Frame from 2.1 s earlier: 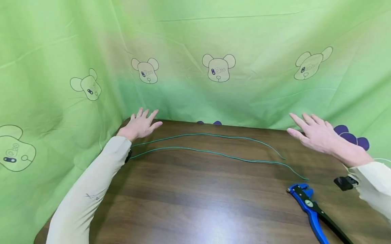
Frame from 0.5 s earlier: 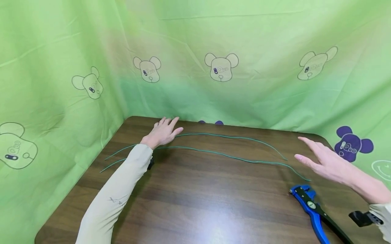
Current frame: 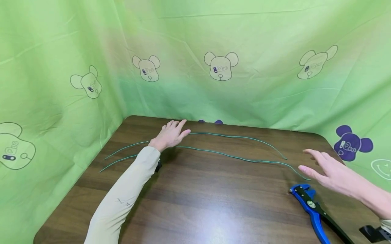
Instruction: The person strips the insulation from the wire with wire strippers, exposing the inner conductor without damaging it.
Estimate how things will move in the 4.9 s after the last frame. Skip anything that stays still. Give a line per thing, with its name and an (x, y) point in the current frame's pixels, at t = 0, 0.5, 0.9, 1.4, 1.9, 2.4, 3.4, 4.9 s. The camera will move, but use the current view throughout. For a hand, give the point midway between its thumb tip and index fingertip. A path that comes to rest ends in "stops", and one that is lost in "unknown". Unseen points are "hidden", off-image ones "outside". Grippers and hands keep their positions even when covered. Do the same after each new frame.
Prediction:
left hand: (199, 125) (206, 126) (214, 129) (227, 132) (238, 134) (243, 138) (261, 144) (278, 155)
right hand: (313, 159) (318, 170) (321, 178) (322, 193) (326, 203) (326, 209) (325, 216) unknown

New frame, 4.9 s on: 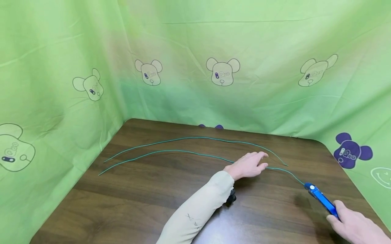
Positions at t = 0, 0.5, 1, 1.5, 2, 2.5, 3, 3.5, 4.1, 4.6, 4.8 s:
blue and black wire stripper: hidden (333, 197) (331, 191) (329, 189) (331, 187) (327, 180) (328, 175) (331, 166) (338, 158) (348, 152) (351, 149)
thin green wire: (207, 155) (207, 155) (207, 155) (207, 155) (208, 157) (207, 157) (202, 158) (202, 158) (201, 160) (197, 156) (195, 155)
left hand: (279, 161) (288, 166) (294, 168) (296, 171) (296, 176) (301, 186) (303, 184) (304, 177) (305, 164) (303, 153) (300, 150)

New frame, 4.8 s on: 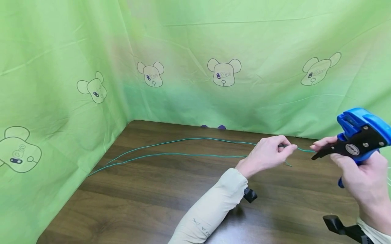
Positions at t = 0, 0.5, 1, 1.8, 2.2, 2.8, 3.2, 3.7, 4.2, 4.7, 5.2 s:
blue and black wire stripper: (354, 148) (350, 141) (346, 139) (334, 137) (317, 140) (304, 142) (295, 138) (289, 139) (284, 141) (281, 142) (276, 143)
thin green wire: (196, 155) (190, 153) (186, 149) (178, 146) (172, 142) (166, 138) (164, 137) (162, 138) (160, 140) stops
left hand: (303, 149) (288, 139) (275, 131) (265, 140) (258, 136) (248, 130) (244, 129) (238, 127) (236, 127) (236, 130) (234, 131)
right hand: (338, 146) (333, 136) (329, 135) (320, 135) (306, 138) (293, 141) (284, 140) (279, 143) (274, 147) (271, 148) (268, 150)

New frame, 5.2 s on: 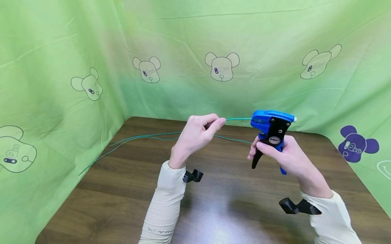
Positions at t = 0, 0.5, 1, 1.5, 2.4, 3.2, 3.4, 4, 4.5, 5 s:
blue and black wire stripper: (275, 139) (270, 140) (265, 136) (263, 136) stops
left hand: (232, 127) (229, 129) (226, 129) (225, 129) (225, 131) (224, 131) (223, 130) (225, 127) stops
right hand: (266, 146) (262, 147) (258, 145) (257, 145) (255, 148) stops

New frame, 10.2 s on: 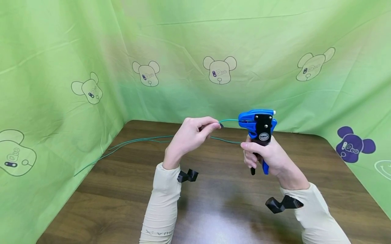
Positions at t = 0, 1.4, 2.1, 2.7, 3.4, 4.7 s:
blue and black wire stripper: (263, 136) (264, 136) (265, 136) (265, 136) (273, 133) (276, 133)
left hand: (230, 128) (229, 128) (229, 129) (229, 128) (222, 125) unknown
right hand: (258, 149) (258, 149) (259, 149) (259, 149) (266, 146) (269, 145)

